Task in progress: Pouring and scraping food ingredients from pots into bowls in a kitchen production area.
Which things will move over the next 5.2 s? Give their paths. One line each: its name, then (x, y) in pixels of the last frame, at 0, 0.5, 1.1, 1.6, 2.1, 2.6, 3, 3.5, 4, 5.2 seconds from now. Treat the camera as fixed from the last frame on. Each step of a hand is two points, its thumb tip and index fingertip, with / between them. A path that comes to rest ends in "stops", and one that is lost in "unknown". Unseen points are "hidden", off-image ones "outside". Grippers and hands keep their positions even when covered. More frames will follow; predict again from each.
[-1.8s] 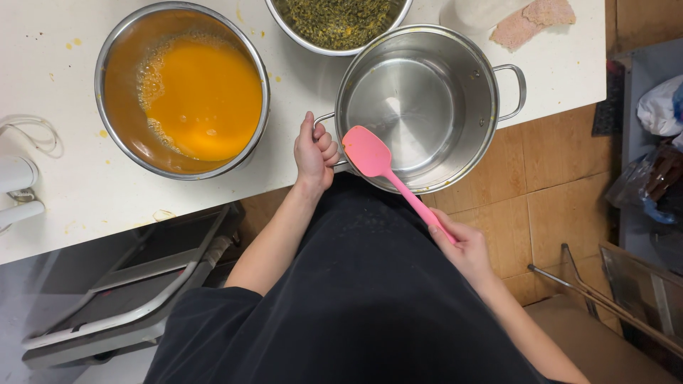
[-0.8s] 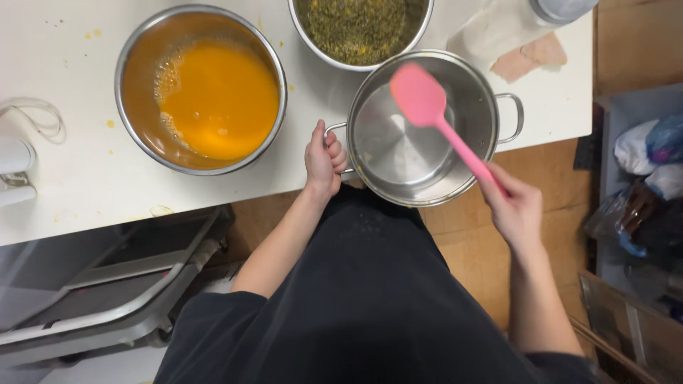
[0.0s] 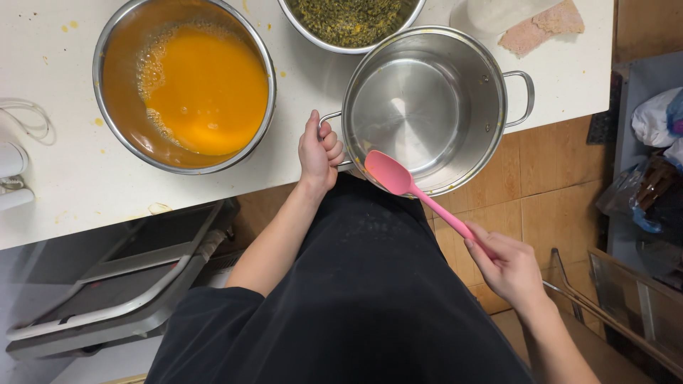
pink silicone spatula: (427, 201) (422, 199) (407, 189) (432, 163) (420, 171) (461, 132) (514, 122) (417, 118) (409, 139) (415, 179)
left hand: (311, 112)/(320, 135) (309, 112)/(318, 135) (313, 112)/(321, 137) (314, 115)/(324, 138) (326, 114)/(327, 135) (324, 118)/(325, 134) (325, 124)/(328, 140) (325, 117)/(324, 135) (330, 120)/(333, 132) (330, 120)/(332, 140)
right hand: (469, 241)/(469, 222) (467, 241)/(466, 222) (452, 230)/(442, 219) (471, 207)/(467, 193) (457, 201)/(460, 184) (504, 172)/(508, 153) (558, 166)/(568, 146) (458, 131)/(456, 123) (441, 160)/(438, 151) (456, 226)/(450, 206)

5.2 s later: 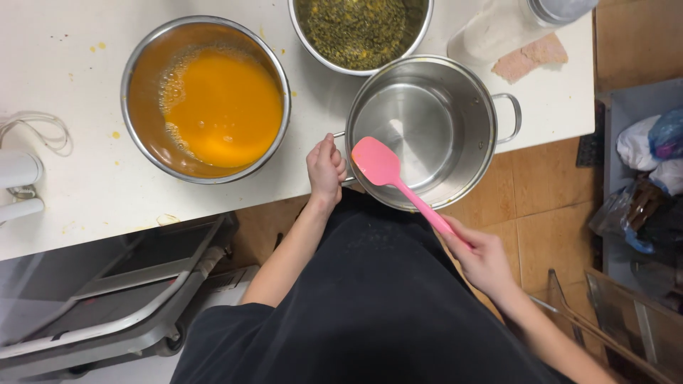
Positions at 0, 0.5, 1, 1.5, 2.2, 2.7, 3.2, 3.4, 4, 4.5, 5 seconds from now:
pink silicone spatula: (407, 192) (433, 51) (478, 98) (514, 29) outside outside (102, 9) (337, 20) (262, 27) outside outside
steel pot with two handles: (420, 132) (418, 146) (419, 147) (382, 166) outside outside outside outside stops
large steel mixing bowl: (206, 99) (206, 99) (206, 99) (206, 99) (206, 99) (206, 99) (206, 99) (206, 99) (184, 132) (103, 149) outside
left hand: (328, 135)/(328, 153) (335, 138)/(337, 159) (331, 139)/(331, 157) (252, 193)/(251, 214) outside (6, 163)/(9, 170) (8, 159)/(23, 166) (47, 179)/(64, 180) (151, 131)/(164, 133) (76, 147)/(97, 147) outside
right hand: (445, 236)/(439, 217) (461, 101)/(463, 84) (504, 141)/(501, 150) (531, 101)/(513, 110) outside (68, 14)/(90, 29) (151, 61)/(164, 78) (350, 79)/(356, 92) (276, 93)/(276, 104) (237, 88)/(243, 106) (66, 47)/(80, 64)

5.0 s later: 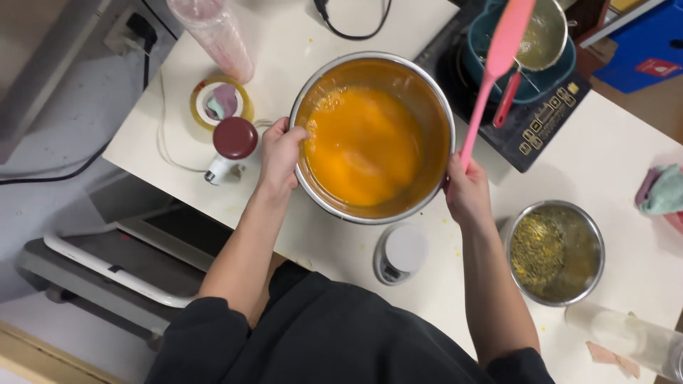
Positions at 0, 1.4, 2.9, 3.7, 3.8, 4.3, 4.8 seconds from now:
pink silicone spatula: (488, 83) (420, 115) (411, 87) (415, 145) (410, 147) (390, 92) (378, 109)
large steel mixing bowl: (371, 138) (345, 93) (353, 94) (356, 95) stops
left hand: (305, 131)/(306, 125) (296, 100)/(286, 107) (308, 98)/(300, 105) (312, 98)/(300, 107) (311, 98)/(298, 106) (311, 101)/(300, 109) (312, 96)/(302, 103)
right hand: (455, 156)/(447, 166) (446, 152)/(455, 163) (435, 118)/(440, 114) (444, 152)/(446, 151) (441, 154)/(442, 159) (425, 114)/(428, 117) (419, 125)/(414, 110)

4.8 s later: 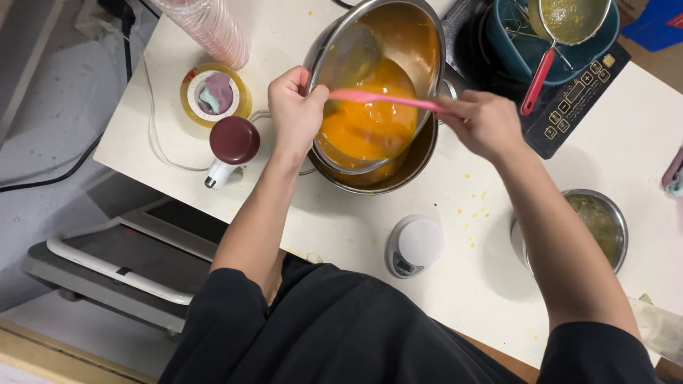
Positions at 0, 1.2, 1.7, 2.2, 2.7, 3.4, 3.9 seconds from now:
pink silicone spatula: (393, 99) (434, 43) (417, 53) (425, 53) (425, 58) (410, 75) (394, 98)
large steel mixing bowl: (375, 84) (383, 81) (385, 84) (377, 84) (372, 78) (367, 70) (377, 61)
left hand: (321, 88)/(310, 97) (322, 78)/(311, 85) (324, 80)/(309, 86) (320, 80)/(308, 87) (317, 76)/(304, 83) (317, 72)/(305, 79) (323, 68)/(311, 76)
right hand: (438, 118)/(434, 101) (473, 82)/(477, 62) (459, 90)/(461, 72) (468, 87)/(471, 70) (471, 88)/(471, 75) (457, 109)/(457, 98) (436, 120)/(434, 106)

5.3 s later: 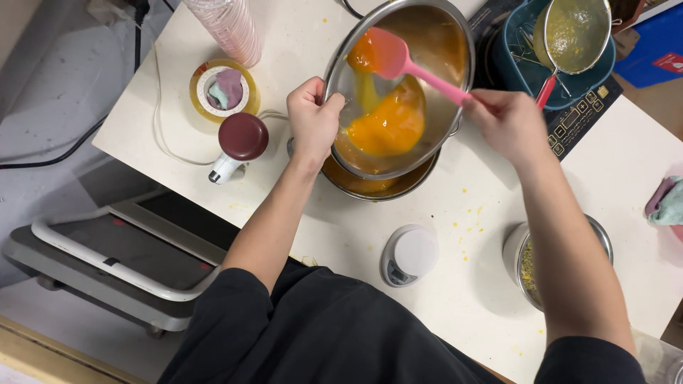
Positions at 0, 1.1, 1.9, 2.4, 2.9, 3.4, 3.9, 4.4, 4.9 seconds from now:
pink silicone spatula: (423, 75) (444, 87) (414, 121) (443, 119) (425, 143) (448, 130) (418, 140) (416, 121) (446, 82)
large steel mixing bowl: (398, 85) (398, 85) (415, 87) (422, 94) (430, 90) (433, 88) (420, 90) (412, 76) (416, 87)
left hand: (339, 96)/(322, 109) (334, 92)/(321, 103) (347, 101)/(331, 111) (357, 114)/(342, 122) (362, 118)/(346, 126) (365, 119)/(347, 126) (351, 105)/(333, 117) (336, 86)/(321, 101) (333, 54)/(322, 92)
right hand: (467, 105)/(465, 102) (488, 125)/(491, 114) (454, 147)/(455, 138) (472, 152)/(474, 139) (462, 168)/(463, 157) (472, 165)/(473, 154) (445, 180)/(446, 170) (445, 170)/(446, 159) (465, 143)/(466, 130)

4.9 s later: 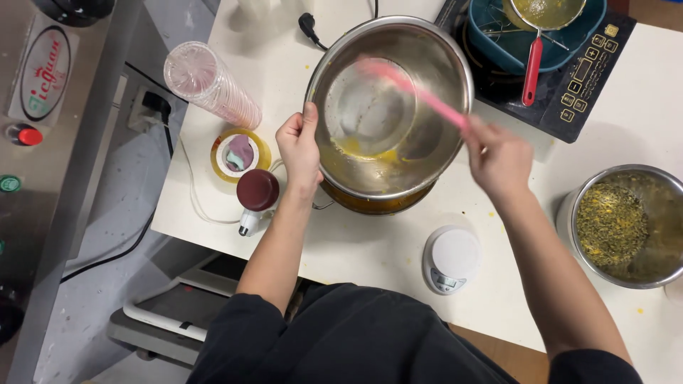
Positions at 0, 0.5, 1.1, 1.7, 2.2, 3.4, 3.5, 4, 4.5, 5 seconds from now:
pink silicone spatula: (418, 92) (406, 102) (411, 123) (403, 141) (424, 116) (432, 123) (418, 136) (411, 152) (437, 128) (436, 151)
large steel mixing bowl: (390, 107) (398, 115) (390, 110) (390, 103) (385, 101) (390, 98) (399, 93) (431, 99) (413, 100) (404, 100)
left hand: (307, 106)/(309, 138) (315, 105)/(313, 139) (317, 102)/(308, 135) (316, 105)/(306, 140) (316, 103)/(303, 140) (338, 111)/(317, 144) (344, 112)/(321, 145) (356, 128)/(325, 140) (373, 153)/(331, 159) (364, 145)/(324, 156)
right hand: (457, 140)/(455, 128) (466, 118)/(463, 107) (467, 144)/(457, 136) (466, 143)/(460, 138) (475, 151)/(470, 141) (475, 153)/(478, 143) (458, 167)/(458, 162) (456, 173)/(454, 165) (474, 156)/(474, 147) (474, 182)/(472, 173)

